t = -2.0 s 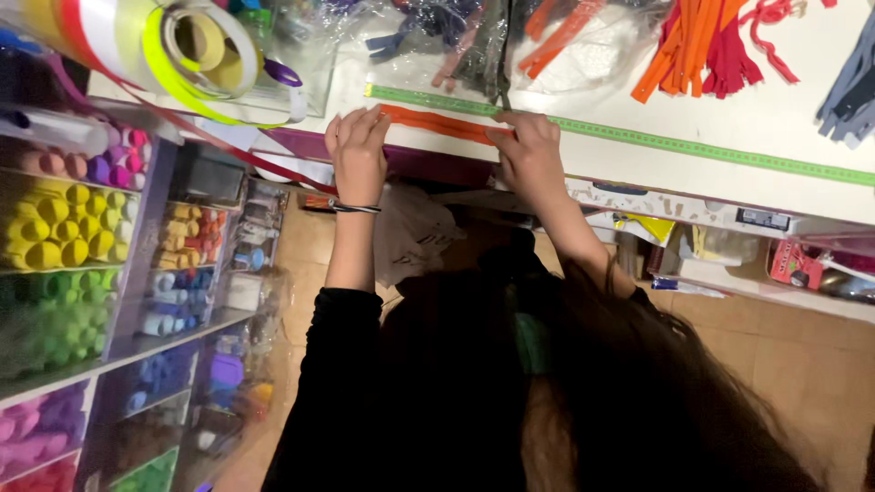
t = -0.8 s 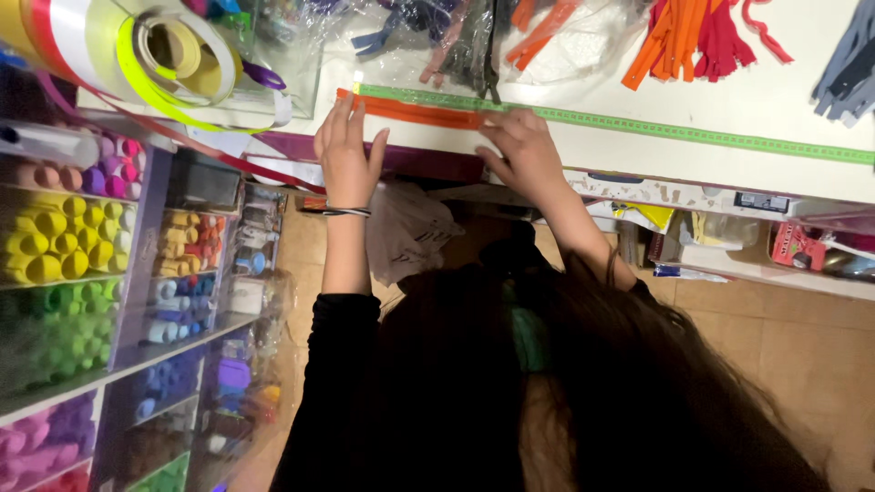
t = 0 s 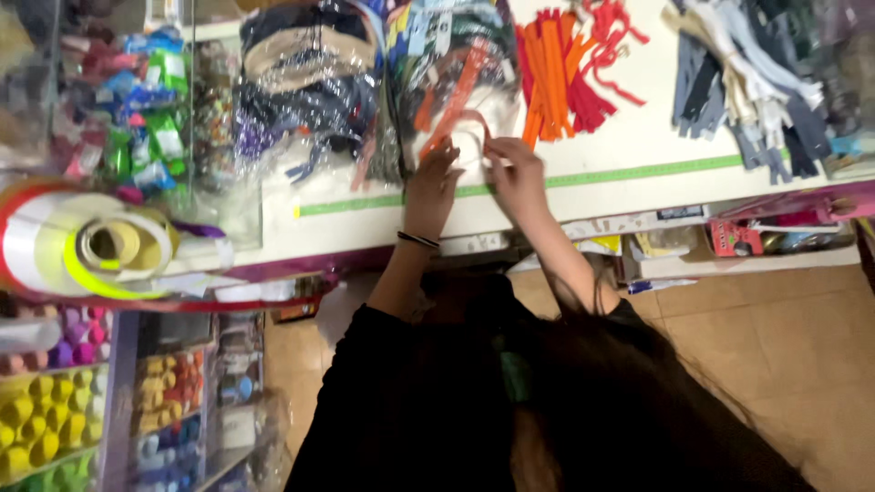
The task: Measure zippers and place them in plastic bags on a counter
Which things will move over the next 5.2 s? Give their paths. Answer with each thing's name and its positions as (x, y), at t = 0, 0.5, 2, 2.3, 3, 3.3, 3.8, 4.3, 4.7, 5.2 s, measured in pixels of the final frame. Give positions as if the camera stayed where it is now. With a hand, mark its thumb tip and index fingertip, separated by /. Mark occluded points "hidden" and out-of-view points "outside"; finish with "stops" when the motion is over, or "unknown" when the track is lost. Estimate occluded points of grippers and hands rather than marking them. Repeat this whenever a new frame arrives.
orange zipper: (468, 115) (455, 95) hidden hidden hidden hidden hidden hidden hidden hidden
orange zipper: hidden hidden (561, 83) (564, 82) (575, 133) (465, 192) (377, 222) (347, 216) (347, 207) (375, 217)
left hand: (463, 169)/(460, 151) (465, 187)/(455, 170) (451, 188)/(454, 171) (517, 173)/(521, 160) (519, 181)/(530, 176) (431, 211)/(433, 201) (348, 242)/(330, 231) (322, 230)/(302, 224) (315, 225)/(303, 218) (348, 249)/(335, 229)
right hand: (493, 155)/(487, 142) (462, 143)/(449, 126) (566, 133)/(571, 116) (570, 135)/(568, 130) (564, 171)/(559, 155) (526, 208)/(516, 198) (471, 267)/(436, 228) (440, 247)/(414, 221) (424, 236)/(411, 212) (433, 234)/(424, 217)

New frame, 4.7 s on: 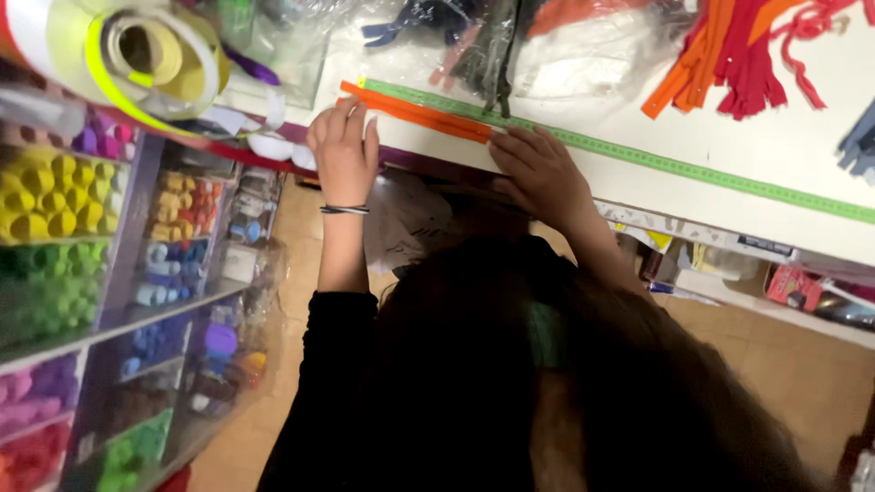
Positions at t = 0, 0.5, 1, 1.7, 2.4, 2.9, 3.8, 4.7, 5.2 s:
orange zipper: (418, 113) (444, 137) (586, 87) (600, 14) hidden hidden hidden hidden hidden
orange zipper: hidden hidden hidden (730, 47) (660, 146) (586, 154) (404, 118) (435, 131) (555, 114)
left hand: (376, 121)/(366, 108) (402, 161)/(397, 136) (529, 116)/(534, 105) (615, 158)/(635, 125) (686, 143)/(651, 143) (567, 138)/(554, 131) (370, 125)/(344, 103) (395, 147)/(382, 116) (491, 132)/(500, 129)
right hand: (491, 181)/(488, 149) (498, 180)/(497, 158) (612, 127)/(620, 121) (692, 117)/(709, 102) (649, 214)/(643, 202) (620, 178)/(624, 176) (474, 177)/(471, 150) (487, 168)/(492, 152) (608, 133)/(619, 143)

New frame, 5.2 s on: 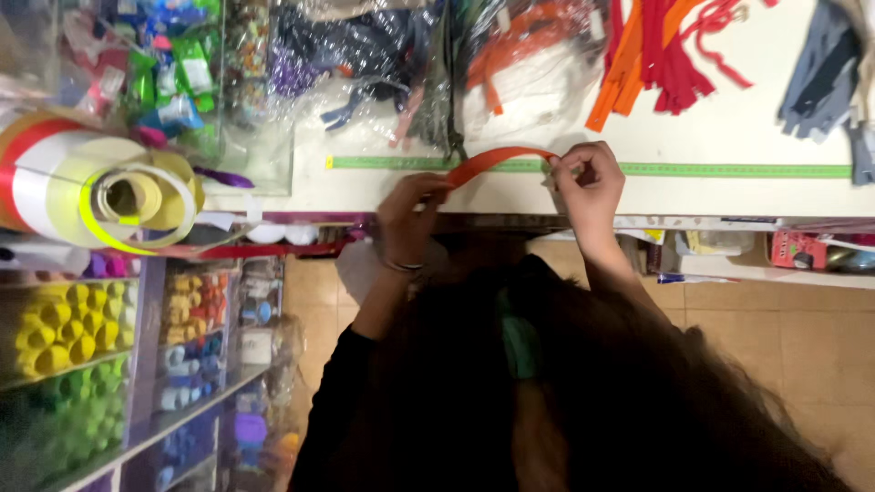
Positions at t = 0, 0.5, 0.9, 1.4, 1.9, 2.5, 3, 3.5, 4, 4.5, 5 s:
orange zipper: (499, 154) (525, 49) hidden hidden hidden hidden hidden hidden hidden hidden hidden
orange zipper: hidden hidden (629, 64) (654, 74) (518, 172) (425, 184) (389, 180) (406, 188) (536, 107) (518, 65) hidden
orange zipper: hidden hidden hidden hidden (614, 74) (614, 74) (614, 74) (614, 74) (614, 74) (614, 74) (623, 90)
left hand: (446, 183)/(452, 180) (546, 148)/(544, 113) (615, 142)/(616, 135) (646, 120)/(659, 107) (463, 164)/(460, 163) (392, 209)/(375, 193) (361, 201)/(338, 187) (372, 223)/(354, 204) (492, 163)/(500, 162) (550, 147)/(556, 130) (594, 143)/(587, 153)
right hand: (553, 158)/(564, 165) (597, 135)/(590, 124) (624, 117)/(622, 96) (648, 139)/(673, 93) (577, 187)/(581, 184) (480, 233)/(470, 214) (456, 231)/(451, 201) (468, 218)/(464, 199) (564, 152)/(571, 149) (608, 136)/(607, 119) (608, 164)/(612, 161)

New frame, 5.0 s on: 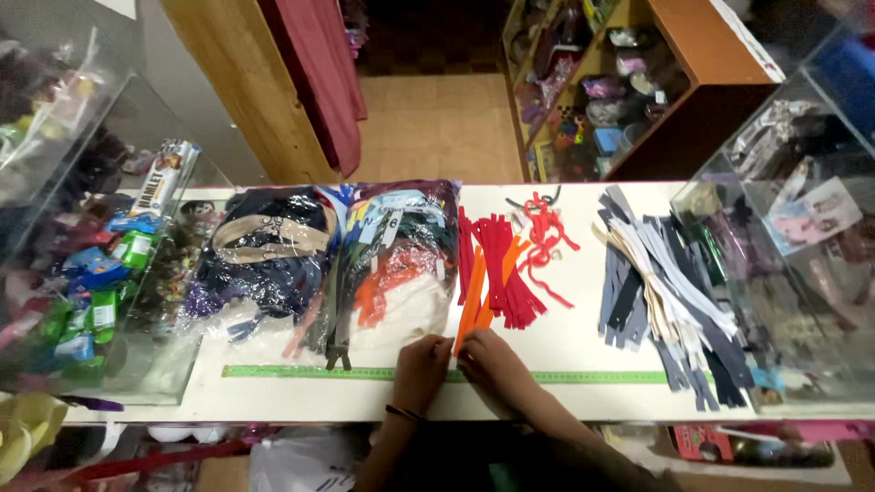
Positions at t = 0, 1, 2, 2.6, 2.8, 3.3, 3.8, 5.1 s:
orange zipper: (470, 301) (472, 324) (297, 387) (279, 380) (281, 376) (276, 377) (291, 382) (384, 285)
left hand: (450, 342)/(448, 350) (484, 378)/(488, 376) (259, 388)/(242, 389) (237, 395)/(219, 381) (237, 391)/(220, 376) (231, 390)/(215, 379) (249, 399)/(236, 385) (469, 364)/(471, 348)
right hand: (461, 361)/(464, 358) (473, 383)/(472, 371) (349, 402)/(344, 396) (329, 415)/(326, 398) (326, 413)/(323, 396) (321, 416)/(318, 399) (329, 415)/(331, 400) (491, 341)/(492, 335)

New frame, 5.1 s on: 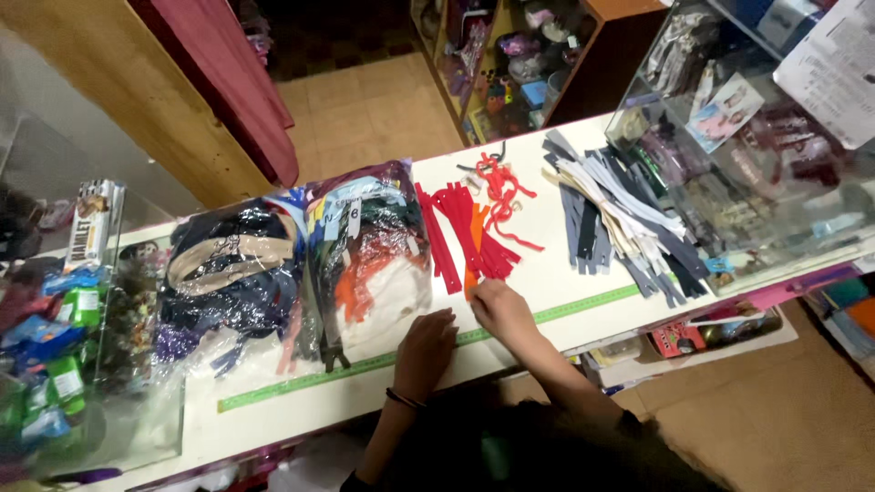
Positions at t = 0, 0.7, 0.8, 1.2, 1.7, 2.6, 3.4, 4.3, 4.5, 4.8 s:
orange zipper: (474, 250) (513, 296) (496, 303) (356, 377) (302, 408) (258, 400) (364, 357) (356, 282) hidden hidden
left hand: (458, 329)/(456, 314) (470, 329)/(464, 321) (452, 337)/(447, 330) (323, 395)/(289, 395) (260, 437)/(255, 422) (222, 424)/(215, 413) (317, 388)/(308, 386) (386, 332)/(387, 319) (432, 330)/(434, 319) (470, 298)/(470, 292)
right hand: (472, 302)/(471, 297) (554, 275)/(542, 281) (544, 275)/(534, 278) (428, 372)/(416, 350) (359, 420)/(346, 394) (324, 418)/(319, 394) (411, 356)/(414, 351) (449, 304)/(445, 294) (474, 304)/(474, 288) (485, 285)/(483, 280)

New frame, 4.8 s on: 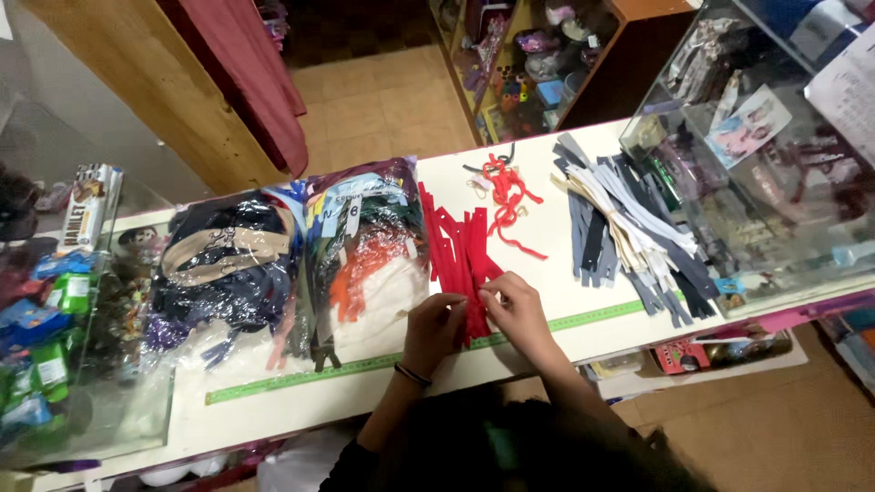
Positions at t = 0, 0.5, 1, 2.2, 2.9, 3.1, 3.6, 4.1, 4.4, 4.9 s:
red zipper: (473, 280) (471, 299) (377, 351) (248, 397) (312, 390) (323, 395) (257, 404) (235, 404) stops
left hand: (463, 304)/(464, 298) (458, 274)/(457, 278) (347, 356)/(339, 347) (202, 441)/(204, 409) (261, 425)/(261, 420) (259, 411)/(263, 409) (200, 433)/(211, 425) (194, 437)/(193, 415) (210, 430)/(200, 415) (210, 431)/(201, 414)
right hand: (480, 292)/(478, 287) (499, 324)/(492, 316) (450, 343)/(443, 342) (316, 422)/(311, 387) (363, 392)/(364, 390) (382, 389)/(378, 383) (330, 409)/(315, 400) (321, 406)/(295, 394) (318, 401)/(302, 391) (315, 398)/(304, 390)

